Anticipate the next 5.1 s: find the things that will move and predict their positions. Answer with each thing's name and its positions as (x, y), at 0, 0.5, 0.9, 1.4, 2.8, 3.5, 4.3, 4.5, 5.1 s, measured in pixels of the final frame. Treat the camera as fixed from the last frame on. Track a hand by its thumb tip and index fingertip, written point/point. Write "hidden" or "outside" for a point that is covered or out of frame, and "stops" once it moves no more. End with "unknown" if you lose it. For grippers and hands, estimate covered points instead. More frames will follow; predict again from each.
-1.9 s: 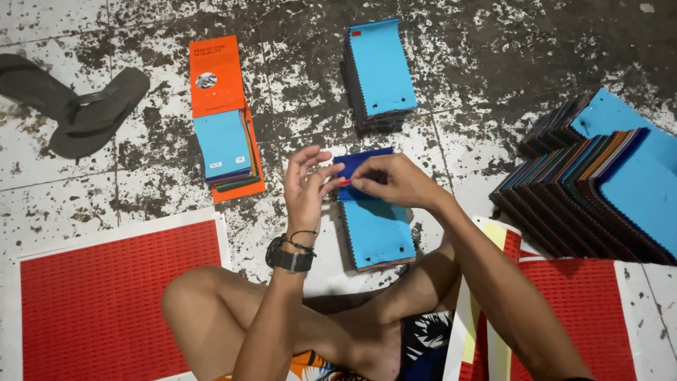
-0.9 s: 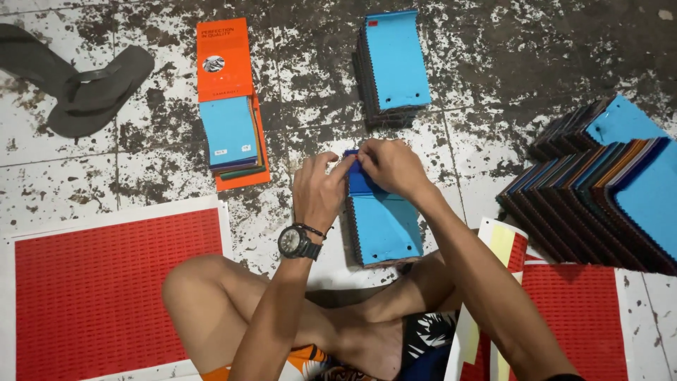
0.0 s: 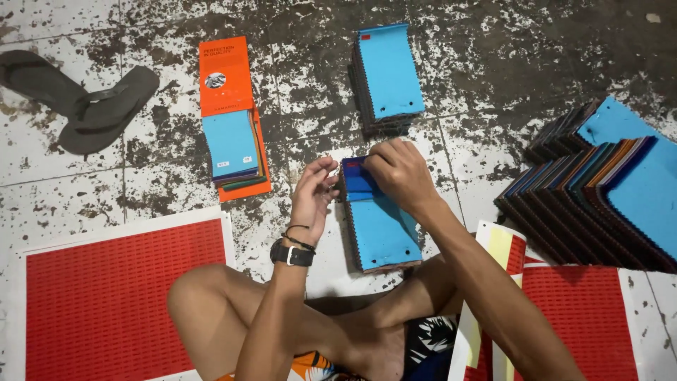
left hand: (323, 171)/(330, 160) (347, 169)/(340, 139) (342, 165)/(336, 145) (337, 173)/(338, 163) (332, 180)/(353, 176) (332, 178)/(350, 170) (335, 180)/(352, 170) (338, 180)/(353, 170) (381, 220)/(380, 212)
right hand: (365, 160)/(368, 165) (360, 176)/(354, 174) (362, 179)/(360, 178) (362, 169)/(363, 172) (384, 211)/(374, 181) (394, 227)/(387, 222) (392, 306)/(398, 292) (391, 287)/(389, 275) (388, 283)/(388, 274)

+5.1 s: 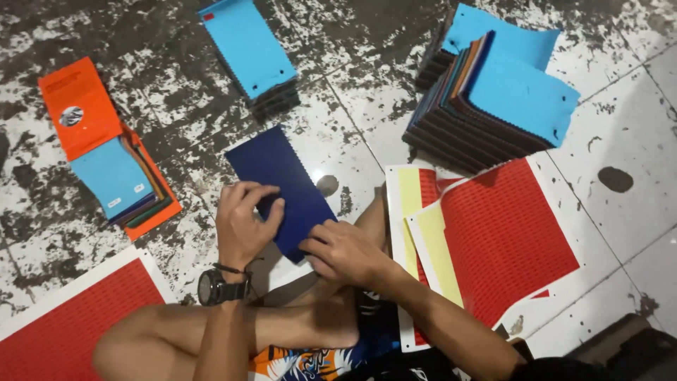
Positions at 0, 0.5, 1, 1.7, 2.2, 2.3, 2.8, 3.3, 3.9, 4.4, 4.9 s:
red sticker sheet with yellow backing: (495, 244) (495, 244) (483, 249) (470, 244) (467, 244) (467, 244) (469, 239) (467, 242) (467, 240) (467, 238) (482, 239)
left hand: (280, 200)/(276, 193) (281, 200)/(280, 194) (429, 267)/(438, 254) (430, 258)/(408, 217) (406, 253)/(421, 242) (420, 252)/(420, 236) (437, 234)/(434, 218) (427, 228)/(407, 197) (430, 219)/(407, 195) (432, 238)/(422, 201) (440, 241)/(426, 194)
right hand: (304, 258)/(304, 249) (335, 254)/(328, 245) (451, 256)/(443, 243) (417, 211)/(429, 207) (421, 213)/(428, 213) (421, 217)/(428, 215) (442, 240)/(431, 210) (420, 218)/(430, 213) (421, 216)/(427, 212) (434, 239)/(429, 210) (429, 241)/(439, 220)

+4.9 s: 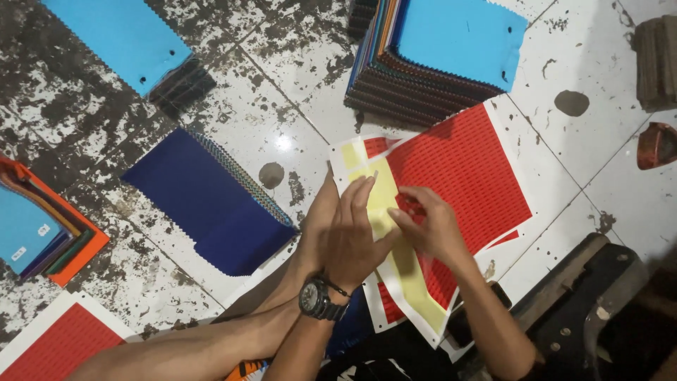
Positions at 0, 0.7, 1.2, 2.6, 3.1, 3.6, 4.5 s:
red sticker sheet with yellow backing: (444, 206) (429, 210) (429, 211) (430, 208) (431, 208) stops
small red sticker: hidden hidden hidden (383, 201) (370, 186) (366, 181) (387, 160)
small red sticker: hidden hidden hidden (371, 172) (346, 151) (346, 152) hidden
left hand: (398, 223)/(373, 177) (387, 212)/(358, 175) (377, 211)/(349, 172) (376, 208)/(361, 163) (366, 207)/(342, 156) (372, 206)/(345, 159) (391, 214)/(388, 164)
right hand: (391, 218)/(398, 192) (372, 188)/(380, 182) (385, 203)/(383, 196) (390, 205)/(389, 199) (396, 210)/(396, 204) (380, 215)/(380, 197) (389, 202)/(394, 193)

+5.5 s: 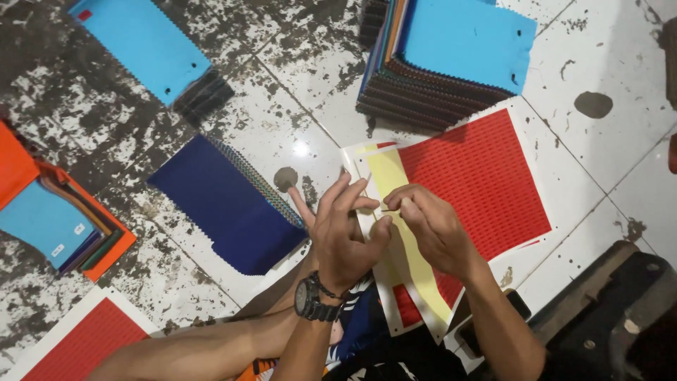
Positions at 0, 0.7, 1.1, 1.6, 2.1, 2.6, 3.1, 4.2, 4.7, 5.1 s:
fabric swatch book with navy and light blue pages: (227, 204) (227, 204) (227, 204) (227, 204) (227, 204) (227, 204) (227, 204) (238, 210) stops
small red sticker: hidden (341, 186) (298, 197) (194, 242) (188, 235) (194, 224) (163, 222) hidden hidden hidden
small red sticker: hidden (329, 176) (276, 187) (169, 240) (170, 231) (175, 220) (128, 219) hidden hidden hidden
left hand: (389, 218)/(367, 184) (350, 212)/(326, 179) (296, 231)/(276, 189) (197, 272)/(177, 242) (206, 279)/(179, 235) (196, 259)/(186, 221) (165, 248)/(169, 227) (156, 214)/(164, 199) (155, 207)/(169, 186) (152, 206)/(162, 185)
right hand: (404, 199)/(389, 207) (365, 235)/(370, 231) (321, 250)/(321, 254) (200, 303)/(181, 309) (183, 287)/(172, 296) (195, 271)/(192, 269) (194, 229)/(183, 236) (173, 175)/(173, 175) (188, 178)/(189, 173) (183, 163)/(180, 160)

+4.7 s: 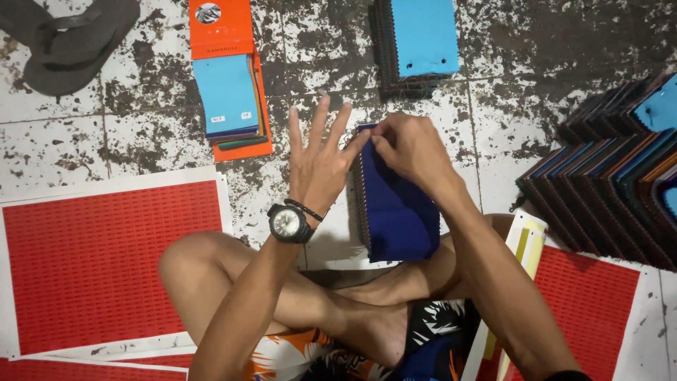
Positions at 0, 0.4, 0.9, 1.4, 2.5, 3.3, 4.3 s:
small red sticker: hidden hidden (355, 135) (371, 145) hidden hidden hidden
small red sticker: hidden hidden hidden (347, 150) hidden hidden (367, 145)
left hand: (344, 146)/(365, 138) (342, 145)/(363, 134) (327, 141)/(325, 107) (341, 148)/(346, 117) (340, 144)/(364, 138) (330, 147)/(337, 113) (341, 149)/(340, 110)
right hand: (375, 140)/(377, 137) (383, 127)/(385, 123) (386, 172)/(389, 165) (381, 147)/(380, 146) (375, 136)/(374, 134) (388, 148)/(391, 154) (378, 147)/(373, 146)

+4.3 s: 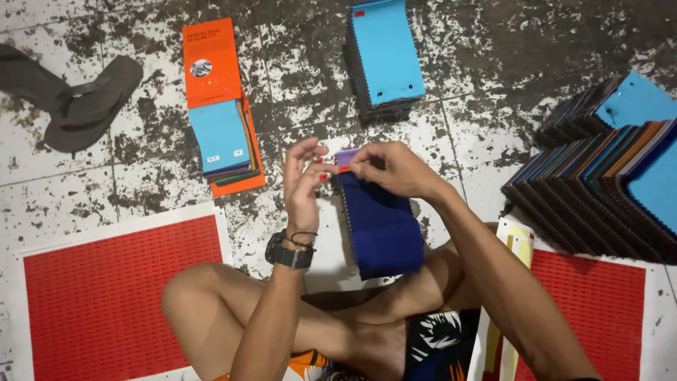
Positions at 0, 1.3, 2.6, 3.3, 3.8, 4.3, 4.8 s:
small red sticker: (323, 178) hidden (348, 159) hidden hidden hidden hidden
small red sticker: (319, 160) hidden hidden hidden hidden (346, 174) (346, 160)
left hand: (319, 174)/(316, 140) (321, 169)/(339, 159) (316, 171)/(332, 164) (326, 177)/(344, 162) (322, 178)/(323, 155) (345, 170)/(340, 132) (326, 168)/(332, 161)
right hand: (354, 169)/(350, 169) (359, 154)/(361, 152) (358, 162)/(358, 165) (367, 159)/(364, 144) (364, 156)/(374, 164) (353, 175)/(349, 174) (351, 161)/(354, 165)

